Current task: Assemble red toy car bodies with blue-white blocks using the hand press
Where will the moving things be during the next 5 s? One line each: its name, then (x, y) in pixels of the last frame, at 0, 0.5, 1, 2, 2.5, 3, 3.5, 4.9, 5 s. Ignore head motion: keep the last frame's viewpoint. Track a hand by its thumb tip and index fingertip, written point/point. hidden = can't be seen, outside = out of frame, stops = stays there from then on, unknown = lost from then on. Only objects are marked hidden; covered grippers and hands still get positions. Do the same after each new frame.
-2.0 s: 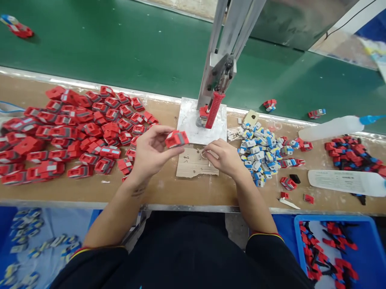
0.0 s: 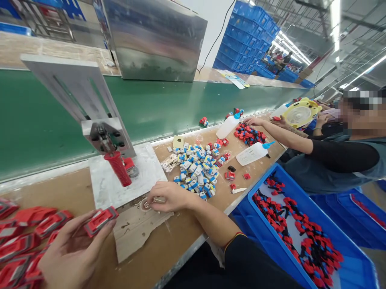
red toy car body: (101, 221) (93, 218) (85, 216) (111, 214) (124, 218) (125, 222) (123, 222) stops
cotton swab: (154, 201) (160, 200) (175, 188) (149, 205) (134, 206) (129, 213) (131, 209) (132, 215) (131, 216)
right hand: (150, 205)/(148, 208) (153, 213)/(152, 209) (175, 182)/(172, 180) (150, 203)/(148, 206) (140, 201)/(147, 197) (133, 210)/(139, 208) (139, 206)/(138, 206) (138, 211)/(143, 211) (136, 212)/(140, 213)

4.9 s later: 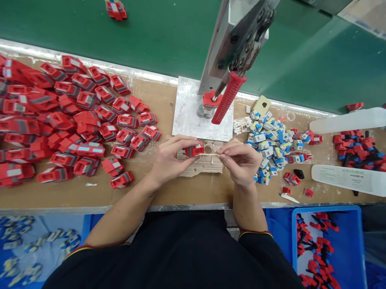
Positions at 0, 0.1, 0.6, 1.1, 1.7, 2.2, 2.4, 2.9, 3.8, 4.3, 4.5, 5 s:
red toy car body: (194, 150) (194, 150) (194, 151) (191, 148) (184, 142) (191, 143) (193, 143) (192, 149) (191, 146) (196, 161) (196, 159) (199, 170)
blue-white block: hidden hidden hidden hidden (257, 135) (241, 150) (227, 156) (205, 151) (195, 148) (201, 176) (201, 173) (199, 178)
cotton swab: (210, 154) (208, 154) (209, 153) (219, 153) (218, 156) stops
left hand: (199, 153)/(202, 146) (200, 154)/(202, 147) (200, 153)/(200, 145) (197, 151)/(197, 143) (188, 145)/(185, 133) (196, 151)/(191, 133) (197, 152)/(194, 137) (196, 154)/(196, 139) unknown
right hand: (220, 155)/(222, 158) (216, 154)/(217, 158) (214, 151)/(216, 155) (222, 153)/(222, 156) (259, 142)/(252, 137) (232, 153)/(234, 140) (216, 162)/(220, 149) (201, 157)/(193, 151) (192, 161)/(182, 158) (194, 187)/(196, 149) (196, 184)/(198, 146) (194, 186)/(195, 158)

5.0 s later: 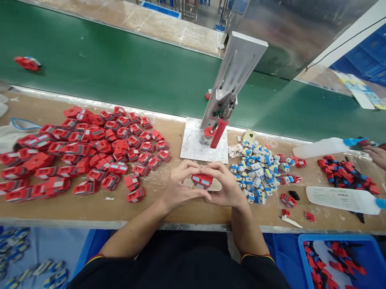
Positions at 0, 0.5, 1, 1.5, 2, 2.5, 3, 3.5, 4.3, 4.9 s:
red toy car body: (202, 180) (206, 167) (180, 135) (200, 122) (179, 126) (205, 164) (218, 155) (202, 139) (212, 130) (213, 132)
blue-white block: (202, 186) (202, 176) (186, 135) (206, 124) (204, 133) (200, 147) (190, 146) (188, 141) (207, 136) (209, 136)
red press lever: (218, 134) (218, 134) (218, 134) (231, 136) (274, 29) (274, 29) (274, 29) (274, 29) (274, 29) (243, 129)
assembled red toy car with block: (208, 132) (208, 132) (208, 132) (208, 132) (195, 130) (211, 163) (256, 169) (253, 124) (258, 121) (258, 121)
left hand: (212, 203)/(205, 172) (205, 183)/(204, 162) (191, 139)/(178, 126) (209, 124)/(198, 117) (182, 116)/(177, 120) (200, 150)/(189, 138) (187, 147)/(180, 139) (187, 142)/(179, 134) (205, 138)/(206, 125) (207, 138)/(211, 125)
right hand: (198, 194)/(199, 169) (199, 179)/(202, 160) (212, 169)/(210, 152) (221, 179)/(222, 157) (261, 115)/(286, 69) (209, 178)/(212, 160) (251, 172)/(234, 160) (251, 128)/(250, 115) (293, 37)/outside (237, 135)/(239, 124)

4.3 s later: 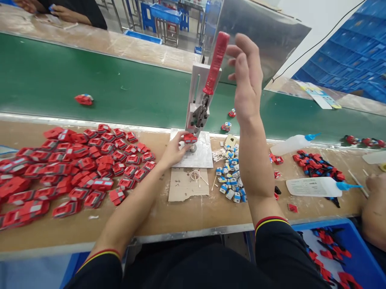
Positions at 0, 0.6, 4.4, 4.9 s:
red press lever: (217, 63) (207, 134) (197, 140) (197, 140)
red toy car body: hidden hidden (265, 217) (213, 216)
blue-white block: hidden hidden (274, 214) (223, 216)
left hand: (189, 146)/(189, 134) (191, 146)/(193, 134) (239, 226)/(235, 201) (217, 234)/(219, 202)
right hand: (234, 66)/(233, 40) (205, 139)/(197, 130) (257, 219)/(290, 219) (228, 229)/(218, 202)

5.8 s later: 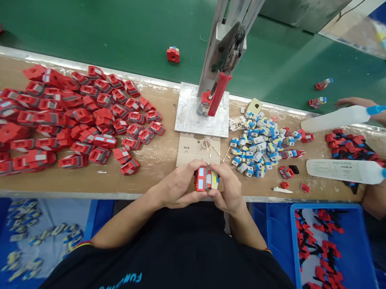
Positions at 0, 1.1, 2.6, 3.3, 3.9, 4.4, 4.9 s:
red toy car body: (201, 179) (162, 166) (181, 178) (181, 162) (175, 171) (171, 160) (168, 150)
blue-white block: (213, 181) (218, 169) (193, 180) (188, 172) (177, 183) hidden hidden
left hand: (210, 196)/(213, 170) (152, 154)/(178, 164) (181, 196)/(190, 167) (195, 182)/(188, 154) (180, 184)/(180, 165) unknown
right hand: (206, 195)/(207, 163) (220, 183)/(221, 162) (189, 188)/(192, 168) (186, 176)/(189, 172) (175, 184)/(176, 164) (190, 178)/(194, 158) (229, 164)/(231, 150)

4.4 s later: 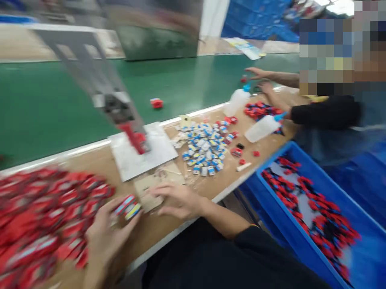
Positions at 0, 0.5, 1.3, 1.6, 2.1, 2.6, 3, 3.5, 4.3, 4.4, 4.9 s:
red toy car body: (139, 138) (139, 138) (127, 144) (112, 148) (68, 215) (138, 106) (119, 116) stops
blue-white block: hidden hidden hidden (59, 184) (118, 130) (146, 104) (158, 110) stops
red press lever: (133, 138) (133, 138) (142, 138) (65, 11) (79, 20) (79, 20) (79, 20) (66, 16) (135, 139) (132, 140) (126, 143)
red toy car body: (123, 217) (118, 209) (111, 214) (111, 214) (117, 210) (122, 207) (97, 209) (124, 138) (138, 139) stops
blue-white block: hidden hidden (119, 218) (119, 218) (125, 215) (129, 212) (111, 209) (129, 144) (142, 145) stops
right hand: (151, 220)/(144, 200) (173, 184)/(165, 174) (132, 169)/(125, 157) outside (135, 197)/(136, 178) (169, 111)/(164, 108) (170, 97)/(165, 84) (2, 19)/outside (127, 149)/(123, 137) (133, 143)/(131, 127) (107, 153)/(120, 139)

